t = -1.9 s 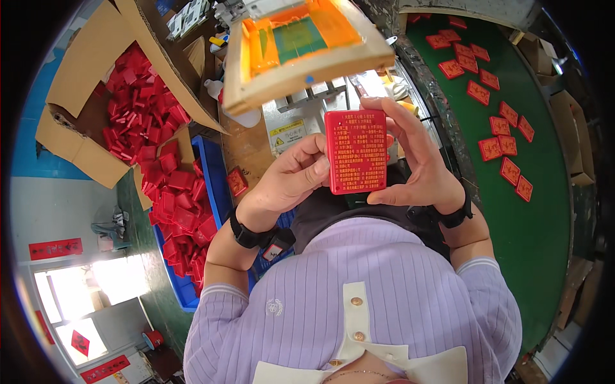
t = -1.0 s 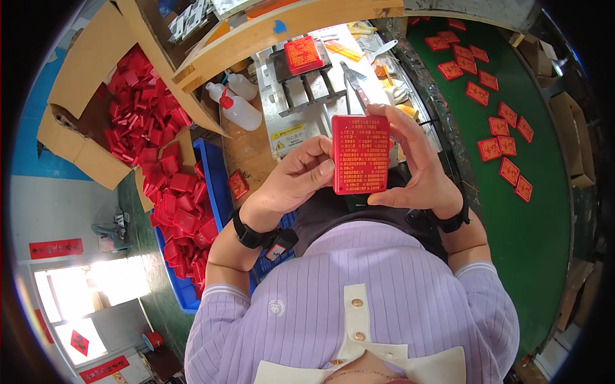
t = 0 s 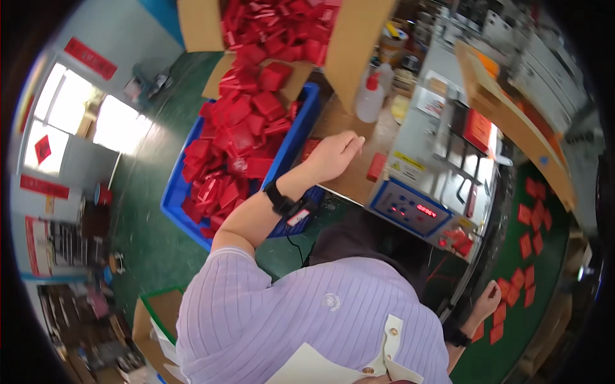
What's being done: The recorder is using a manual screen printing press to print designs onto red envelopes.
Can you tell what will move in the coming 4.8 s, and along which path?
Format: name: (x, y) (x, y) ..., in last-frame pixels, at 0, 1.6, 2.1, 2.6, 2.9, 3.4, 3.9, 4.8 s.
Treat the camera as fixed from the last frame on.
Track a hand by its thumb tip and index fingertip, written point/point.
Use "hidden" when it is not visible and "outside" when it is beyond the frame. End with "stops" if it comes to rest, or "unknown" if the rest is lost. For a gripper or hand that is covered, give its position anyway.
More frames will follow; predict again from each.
red box with gold print: (478, 129) (525, 191) (511, 235) hidden hidden hidden (517, 251) (517, 251)
red plastic box: hidden (480, 137) (498, 145) hidden hidden hidden (500, 148) (503, 294)
red plastic box: hidden hidden hidden hidden hidden (303, 93) (394, 112) (483, 139)
left hand: (355, 138)/(351, 146) (473, 148)/(473, 124) (432, 196)/(423, 200) (272, 93)/(269, 82) (283, 107)/(271, 97) (291, 83)/(291, 75) (370, 106)/(380, 91) (472, 96)/(470, 85)
right hand: (493, 283)/(495, 283) (513, 199)/(534, 178) (503, 238)/(518, 241) (510, 239)/(522, 239) (515, 232)/(525, 226) (505, 176)/(513, 164) (481, 165)/(506, 131) (500, 287)/(515, 291)

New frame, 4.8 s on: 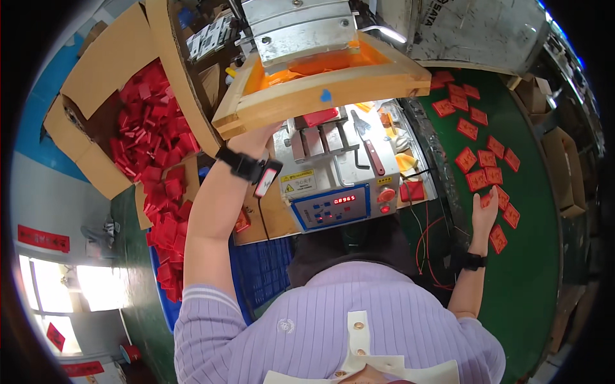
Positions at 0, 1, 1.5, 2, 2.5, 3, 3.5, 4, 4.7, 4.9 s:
red plastic box: (321, 116) hidden hidden (324, 112) (439, 122) (515, 186) stops
red plastic box: hidden hidden hidden hidden (187, 201) (280, 142) (306, 114) (308, 107) (331, 104) (324, 109)
left hand: (300, 85)/(297, 76) (222, 196)/(222, 190) (201, 216)/(199, 215) (193, 222)/(194, 218) (183, 201)/(179, 191) (259, 122)/(267, 115) (283, 92)/(290, 84) (305, 84)/(306, 81) (334, 102)/(325, 90) (360, 182)/(363, 171)
right hand: (478, 196)/(495, 186) (445, 155)/(447, 141) (434, 145)/(433, 132) (348, 123)/(337, 88) (428, 141)/(441, 104) (487, 165)/(497, 160) (447, 167)/(444, 167) stops

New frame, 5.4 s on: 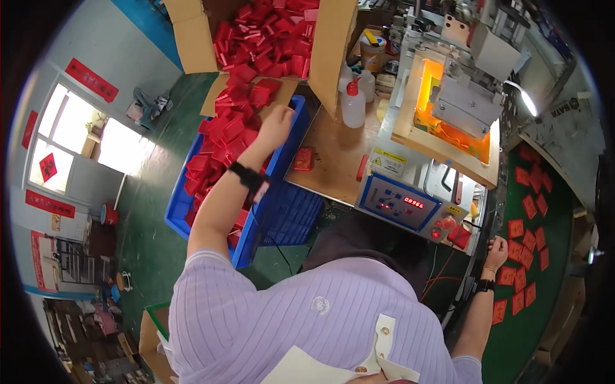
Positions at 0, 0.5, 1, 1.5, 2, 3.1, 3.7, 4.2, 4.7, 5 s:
red plastic box: (454, 119) (454, 119) (454, 119) (502, 181) (499, 302) hidden (501, 288) stops
red plastic box: hidden hidden (254, 124) (250, 118) (376, 111) hidden hidden hidden hidden (509, 167)
red plastic box: hidden hidden hidden hidden hidden hidden (277, 136) (301, 115) (424, 115) (451, 123)
left hand: (295, 114)/(294, 116) (284, 118)/(282, 115) (245, 122)/(247, 115) (251, 109)/(248, 101) (379, 88)/(384, 79) (395, 203)/(381, 205) (272, 145)/(273, 136) (299, 117)/(302, 104) (420, 88)/(421, 88) (454, 106)/(452, 95)
right hand: (498, 238)/(496, 237) (512, 219)/(508, 218) (464, 145)/(473, 114) (483, 196)/(513, 173) (490, 299)/(507, 305) (506, 256)/(513, 250) (511, 244)/(513, 240) (491, 170)/(495, 161) (464, 134)/(468, 111) (500, 179)/(518, 151)

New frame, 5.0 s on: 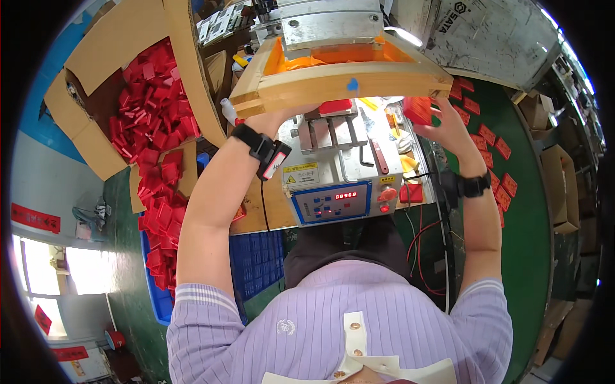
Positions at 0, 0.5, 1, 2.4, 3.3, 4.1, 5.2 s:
red plastic box: (418, 109) (466, 172) (490, 252) hidden (492, 241) stops
red plastic box: (335, 107) hidden hidden (399, 101) hidden (517, 231) (517, 231)
red plastic box: hidden hidden hidden (327, 110) hidden hidden (486, 158)
left hand: (329, 90)/(324, 79) (347, 208)/(352, 200) (202, 173)/(194, 168) (308, 82)/(307, 69) (257, 183)/(258, 188) (184, 157)/(172, 152) (182, 163)/(173, 150)
right hand: (413, 128)/(419, 90) (460, 190)/(478, 163) (496, 230)/(513, 230) (397, 114)/(398, 79) (519, 223)/(525, 217) (533, 194)/(541, 186) (473, 170)/(492, 148)

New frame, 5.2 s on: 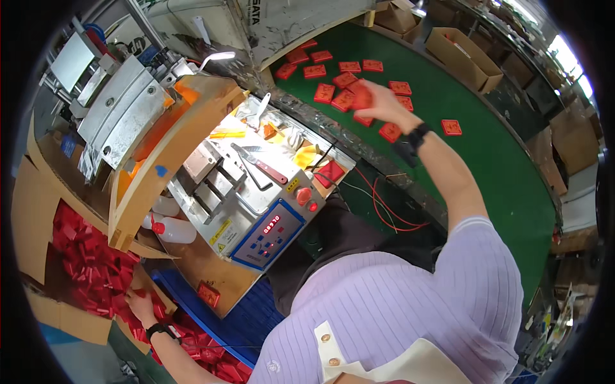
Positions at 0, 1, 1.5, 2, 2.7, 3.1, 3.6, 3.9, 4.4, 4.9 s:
red plastic box: (359, 95) (406, 112) stops
red plastic box: (139, 295) (205, 166) hidden hidden (203, 161) (208, 143) (280, 105) (281, 132) (298, 165) (263, 224)
red plastic box: hidden hidden hidden (155, 306) (136, 278) (175, 198) (193, 166) (198, 164) (189, 172) (189, 172)
left hand: (145, 292)/(130, 287) (202, 156)/(193, 149) (226, 271)/(230, 273) (165, 315)/(144, 302) (152, 281)/(125, 261) (194, 203)/(174, 177) (211, 169)/(196, 147) (216, 170)/(195, 142) (252, 263)/(262, 257) (236, 239)/(250, 221)
right hand: (360, 114)/(362, 81) (344, 136)/(342, 129) (348, 131)/(345, 126) (347, 133)/(343, 128) (240, 133)/(231, 114) (214, 153)/(196, 134) (291, 129)/(273, 87) (292, 157)/(273, 110) (311, 195)/(287, 142) (290, 251)/(249, 187)

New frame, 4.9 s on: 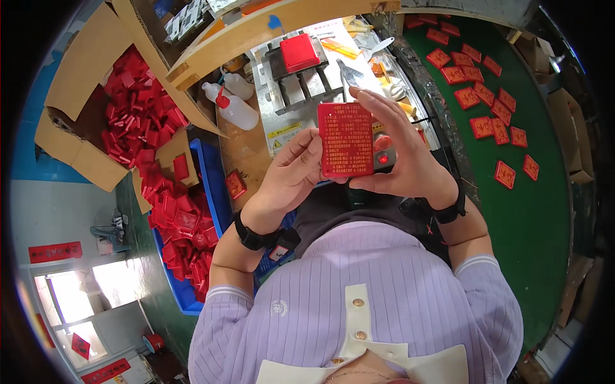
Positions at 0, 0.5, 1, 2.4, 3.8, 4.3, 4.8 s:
red plastic box: (346, 140) (347, 147) (426, 149) hidden (524, 198) (524, 198) hidden
red plastic box: (299, 52) hidden hidden (299, 48) (507, 204) (507, 204) hidden
red plastic box: (181, 166) (181, 166) (181, 166) (179, 165) (302, 61) hidden hidden
left hand: (310, 138)/(333, 130) (311, 146)/(334, 138) (307, 154)/(317, 170) (191, 167)/(186, 156) (293, 32)/(296, 28) (322, 183)/(322, 182) (184, 193)/(176, 188)
right hand: (355, 181)/(360, 95) (361, 194)/(369, 100) (425, 181)/(444, 131) (321, 61)/(309, 41) (443, 113)/(447, 107) (442, 115)/(445, 107) (455, 104)/(454, 99)

